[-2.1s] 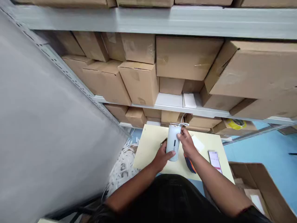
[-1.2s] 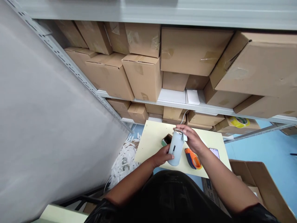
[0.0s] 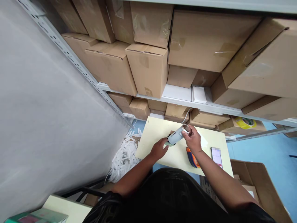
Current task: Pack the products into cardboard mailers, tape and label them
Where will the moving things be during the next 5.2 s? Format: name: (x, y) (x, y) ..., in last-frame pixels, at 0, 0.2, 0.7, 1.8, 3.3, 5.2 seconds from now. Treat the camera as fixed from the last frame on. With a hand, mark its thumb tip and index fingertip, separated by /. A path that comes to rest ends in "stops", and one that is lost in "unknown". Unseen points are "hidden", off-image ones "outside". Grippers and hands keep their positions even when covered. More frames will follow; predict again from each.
light blue thermos bottle: (177, 136) (177, 135) (175, 139) (176, 141) (175, 140) (168, 133)
right hand: (182, 131)/(187, 125) (178, 136)/(183, 127) (173, 142)/(176, 133) (176, 143)/(179, 139) (174, 146)/(177, 138) (169, 140)/(169, 134)

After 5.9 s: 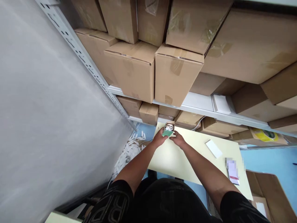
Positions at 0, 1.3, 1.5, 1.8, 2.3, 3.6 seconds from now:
left hand: (168, 137)/(165, 127) outside outside outside outside unknown
right hand: (170, 138)/(172, 132) (171, 211)/(167, 200) outside outside outside unknown

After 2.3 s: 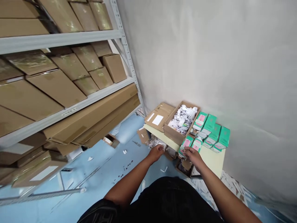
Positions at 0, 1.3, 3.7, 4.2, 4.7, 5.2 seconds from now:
brown cardboard mailer: (159, 117) (156, 113) outside outside outside outside
right hand: (183, 150)/(183, 149) (156, 117)/(157, 117) unknown

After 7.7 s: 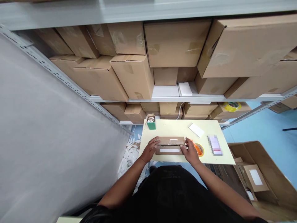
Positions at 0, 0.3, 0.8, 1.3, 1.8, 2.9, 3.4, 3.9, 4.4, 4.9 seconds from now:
orange and blue tape dispenser: (198, 149) (198, 149) (194, 147) (192, 143) (172, 140) (170, 142) (169, 142) (170, 141) (173, 144) (172, 143)
left hand: (158, 146)/(161, 142) (160, 147)/(161, 142) (160, 146)/(162, 143) (161, 146)/(164, 143) (156, 141)/(158, 141) (158, 139)/(158, 142) (157, 138)/(158, 142) (158, 139)/(157, 141) (149, 143)/(148, 144) (157, 145)/(157, 144)
right hand: (181, 145)/(185, 138) (185, 145)/(186, 140) (193, 153)/(193, 152) (193, 142)/(198, 149) (170, 139)/(180, 143) (165, 139)/(175, 142) (166, 139)/(176, 142) (166, 138)/(176, 142) (169, 140)/(178, 143) (169, 139)/(176, 143)

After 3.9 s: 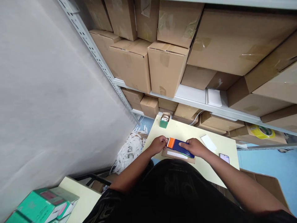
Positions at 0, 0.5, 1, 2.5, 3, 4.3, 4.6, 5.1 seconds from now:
brown cardboard mailer: (178, 154) (178, 154) (179, 152) (181, 151) (180, 148) stops
orange and blue tape dispenser: (180, 147) (183, 151) (182, 150) (182, 148) (201, 152) (202, 164) (200, 155) (199, 155)
left hand: (169, 141)/(167, 142) (157, 141)/(157, 142) (164, 145)/(164, 144) (172, 158)/(173, 138) (171, 156)/(173, 138) (172, 157)/(174, 138) (171, 151)/(172, 137) (171, 150)/(169, 136)
right hand: (178, 143)/(188, 151) (181, 146)/(189, 153) (181, 145)/(187, 152) (180, 145)/(187, 150) (202, 149)/(211, 158) (204, 156)/(207, 166) (203, 157)/(205, 162) (203, 159)/(201, 154)

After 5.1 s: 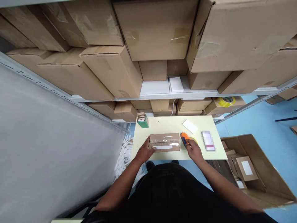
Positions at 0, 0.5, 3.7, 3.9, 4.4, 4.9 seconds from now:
brown cardboard mailer: (165, 142) (165, 142) (162, 141) (160, 144) (139, 177) outside
orange and blue tape dispenser: (187, 141) (187, 148) (187, 148) (187, 148) (187, 148) hidden
left hand: (154, 148)/(150, 135) (155, 147)/(150, 135) (146, 146)/(149, 143) (145, 154)/(147, 149) (123, 209)/(125, 195) outside
right hand: (186, 145)/(184, 140) (176, 142)/(174, 140) (177, 140)/(176, 141) (176, 139)/(174, 138) (152, 162)/(149, 157) unknown

